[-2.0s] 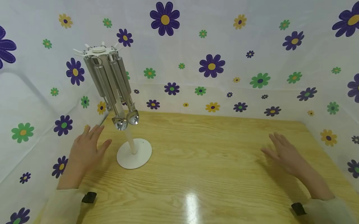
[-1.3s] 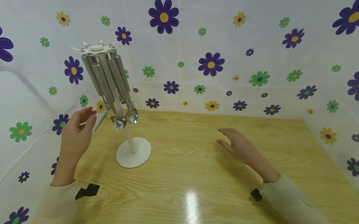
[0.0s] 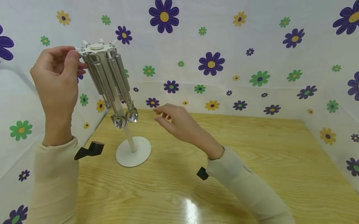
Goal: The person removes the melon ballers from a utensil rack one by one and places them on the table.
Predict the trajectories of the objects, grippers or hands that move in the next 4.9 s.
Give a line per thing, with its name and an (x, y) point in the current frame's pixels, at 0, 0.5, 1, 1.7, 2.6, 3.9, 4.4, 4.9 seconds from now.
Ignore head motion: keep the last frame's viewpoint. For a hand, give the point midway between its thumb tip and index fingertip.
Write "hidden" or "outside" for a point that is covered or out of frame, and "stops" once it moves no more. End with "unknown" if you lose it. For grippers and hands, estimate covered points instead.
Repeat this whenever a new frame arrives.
large steel scoop: (107, 91) (107, 91) (107, 91) (104, 95) (120, 101) (174, 130) (173, 134) (175, 137)
right hand: (156, 115) (140, 103) (123, 99) (107, 95) (122, 97) (171, 123) (171, 126) (173, 127)

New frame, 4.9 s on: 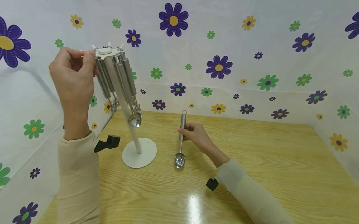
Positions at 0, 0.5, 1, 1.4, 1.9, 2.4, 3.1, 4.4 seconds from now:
large steel scoop: (182, 139) (181, 141) (180, 142) (181, 143) (180, 144) stops
right hand: (180, 130) (180, 132) (179, 133) (180, 135) (179, 137) (181, 139) (177, 123) (140, 86)

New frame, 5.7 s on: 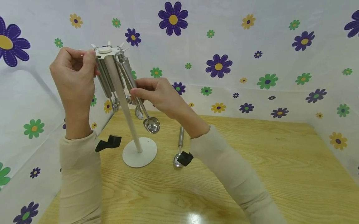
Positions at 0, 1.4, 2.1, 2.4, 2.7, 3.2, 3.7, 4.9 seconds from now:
large steel scoop: (136, 95) (189, 115) (198, 132) (195, 138) (193, 141) (193, 142) (195, 142) (193, 145)
right hand: (134, 90) (185, 108) (194, 124) (192, 130) (190, 132) (191, 134) (193, 133) (193, 137)

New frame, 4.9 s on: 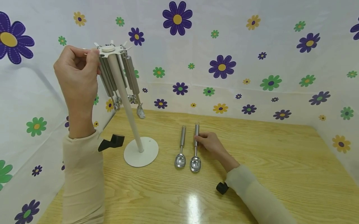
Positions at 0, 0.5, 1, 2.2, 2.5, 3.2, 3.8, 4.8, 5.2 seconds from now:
large steel scoop: (135, 85) (135, 85) (135, 85) (135, 85) (135, 85) (135, 85) (131, 91) (158, 96) (176, 110)
right hand: (195, 137) (195, 139) (194, 139) (176, 107) (163, 95) (146, 77) (134, 83) (157, 90) (175, 103)

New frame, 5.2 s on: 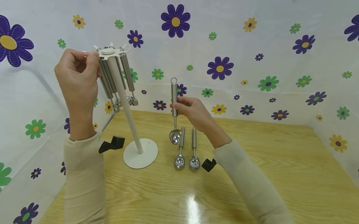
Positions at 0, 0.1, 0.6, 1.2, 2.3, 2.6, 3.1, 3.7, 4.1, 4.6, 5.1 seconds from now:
large steel scoop: (174, 111) (180, 114) (195, 123) (210, 132) (210, 144) (211, 144) (209, 147) (209, 148) (208, 149) (207, 150) (210, 164)
right hand: (174, 104) (178, 106) (193, 115) (207, 123) (207, 135) (210, 135) (208, 137) (206, 140) (206, 142) (206, 141) (206, 132)

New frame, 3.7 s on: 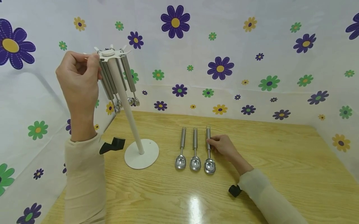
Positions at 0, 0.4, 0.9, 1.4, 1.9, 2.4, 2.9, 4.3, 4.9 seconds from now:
white utensil rack: (127, 108) (127, 108) (127, 108) (127, 108) (127, 107) (128, 107) (128, 107) (133, 104) (141, 103)
large steel scoop: (209, 148) (208, 149) (208, 150) (210, 164) stops
small steel melon baller: (130, 81) (130, 81) (130, 81) (130, 81) (130, 81) (130, 81) (130, 81) (147, 84) (154, 85)
left hand: (99, 58) (99, 58) (99, 59) (98, 58) (94, 52) (112, 55) (109, 56) (109, 54) (117, 51)
right hand: (207, 141) (207, 143) (206, 141) (206, 132) (193, 121) (174, 104) (146, 83) (143, 85) (149, 88)

